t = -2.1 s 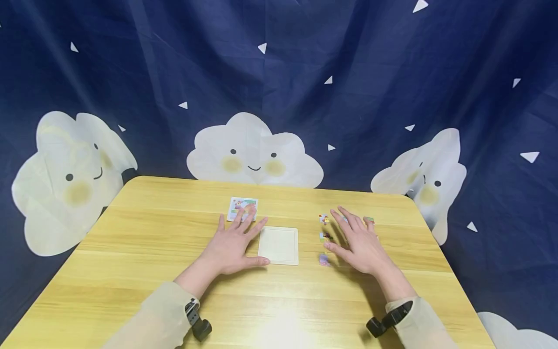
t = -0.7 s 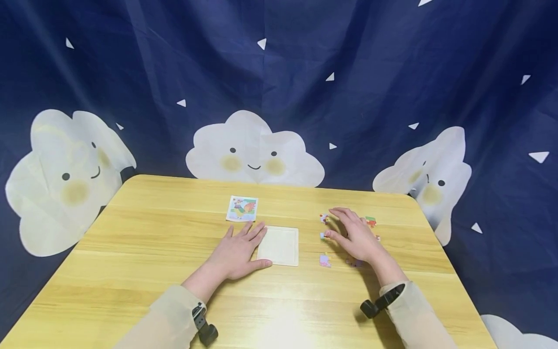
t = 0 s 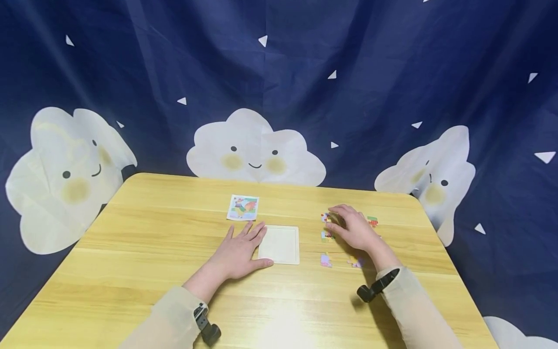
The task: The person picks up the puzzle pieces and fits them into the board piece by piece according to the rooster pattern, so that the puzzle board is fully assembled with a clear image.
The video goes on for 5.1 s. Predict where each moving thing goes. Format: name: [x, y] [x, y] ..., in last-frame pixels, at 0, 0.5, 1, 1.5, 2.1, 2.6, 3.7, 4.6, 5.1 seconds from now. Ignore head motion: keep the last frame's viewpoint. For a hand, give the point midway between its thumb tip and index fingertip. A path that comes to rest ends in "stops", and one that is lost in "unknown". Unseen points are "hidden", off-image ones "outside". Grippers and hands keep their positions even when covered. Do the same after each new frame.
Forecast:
white, red and yellow puzzle piece: [325, 217] [325, 216] [326, 217] [325, 217] [325, 218] [321, 216] [303, 219] [284, 226] [275, 231]
right hand: [326, 218] [324, 216] [325, 219] [325, 220] [326, 219] [323, 216] [303, 221] [285, 228] [276, 232]

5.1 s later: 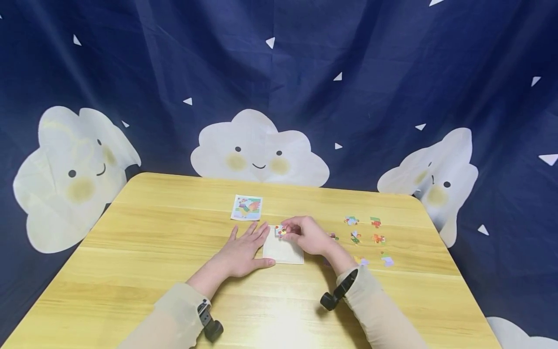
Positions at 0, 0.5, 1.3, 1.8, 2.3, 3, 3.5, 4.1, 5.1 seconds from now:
right hand: [280, 232] [274, 234] [271, 235] [272, 235] [272, 235] [291, 230] [315, 226] [342, 221] [350, 221]

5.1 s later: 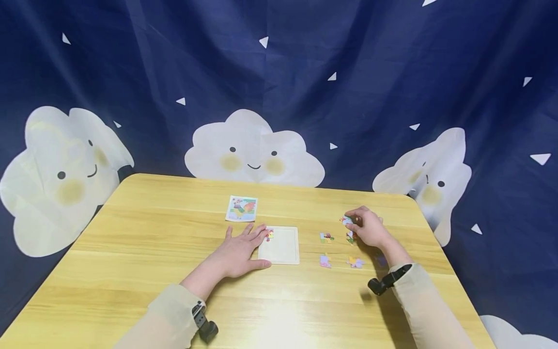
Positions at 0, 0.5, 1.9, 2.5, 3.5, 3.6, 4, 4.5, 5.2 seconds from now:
blue and teal puzzle piece: [347, 221] [347, 220] [319, 222] [294, 231] [279, 233] stops
right hand: [345, 221] [345, 221] [315, 224] [290, 232] [275, 234] stops

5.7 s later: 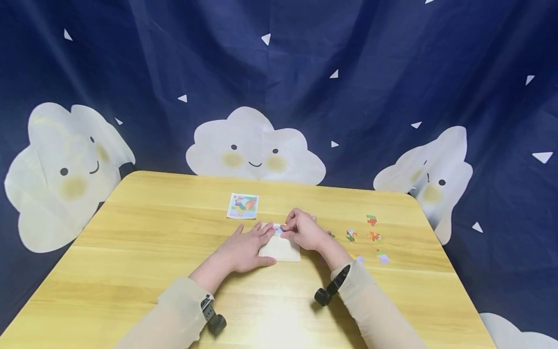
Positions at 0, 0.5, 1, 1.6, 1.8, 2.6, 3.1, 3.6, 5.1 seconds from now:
right hand: [279, 236] [280, 235] [281, 231] [303, 227] [314, 226] [353, 224] [368, 221] stops

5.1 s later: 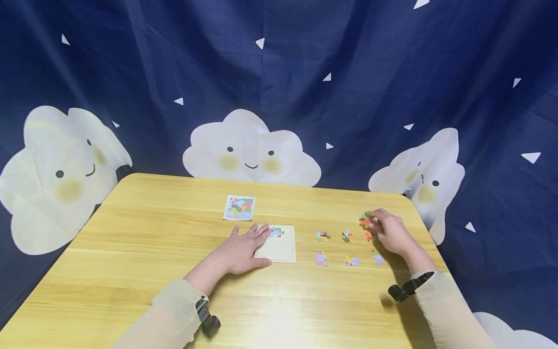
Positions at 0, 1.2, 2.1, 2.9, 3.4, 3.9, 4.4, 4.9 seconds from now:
green and red-orange puzzle piece: [365, 221] [322, 224] [301, 231] [285, 232] stops
right hand: [367, 221] [321, 224] [299, 230] [285, 232] stops

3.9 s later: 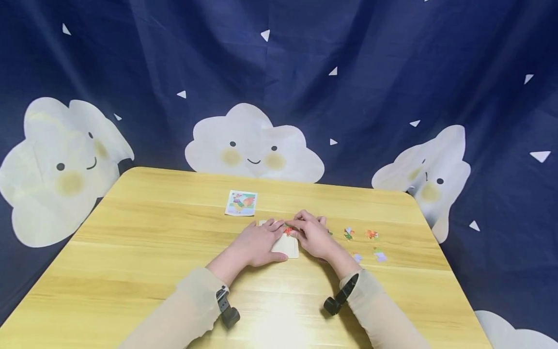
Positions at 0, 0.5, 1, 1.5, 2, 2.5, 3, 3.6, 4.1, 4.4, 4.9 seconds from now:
left hand: [286, 242] [286, 242] [286, 242] [271, 240] [262, 241] stops
right hand: [286, 229] [287, 229] [286, 230] [286, 230] [286, 230] [287, 229] [307, 221] [320, 232] stops

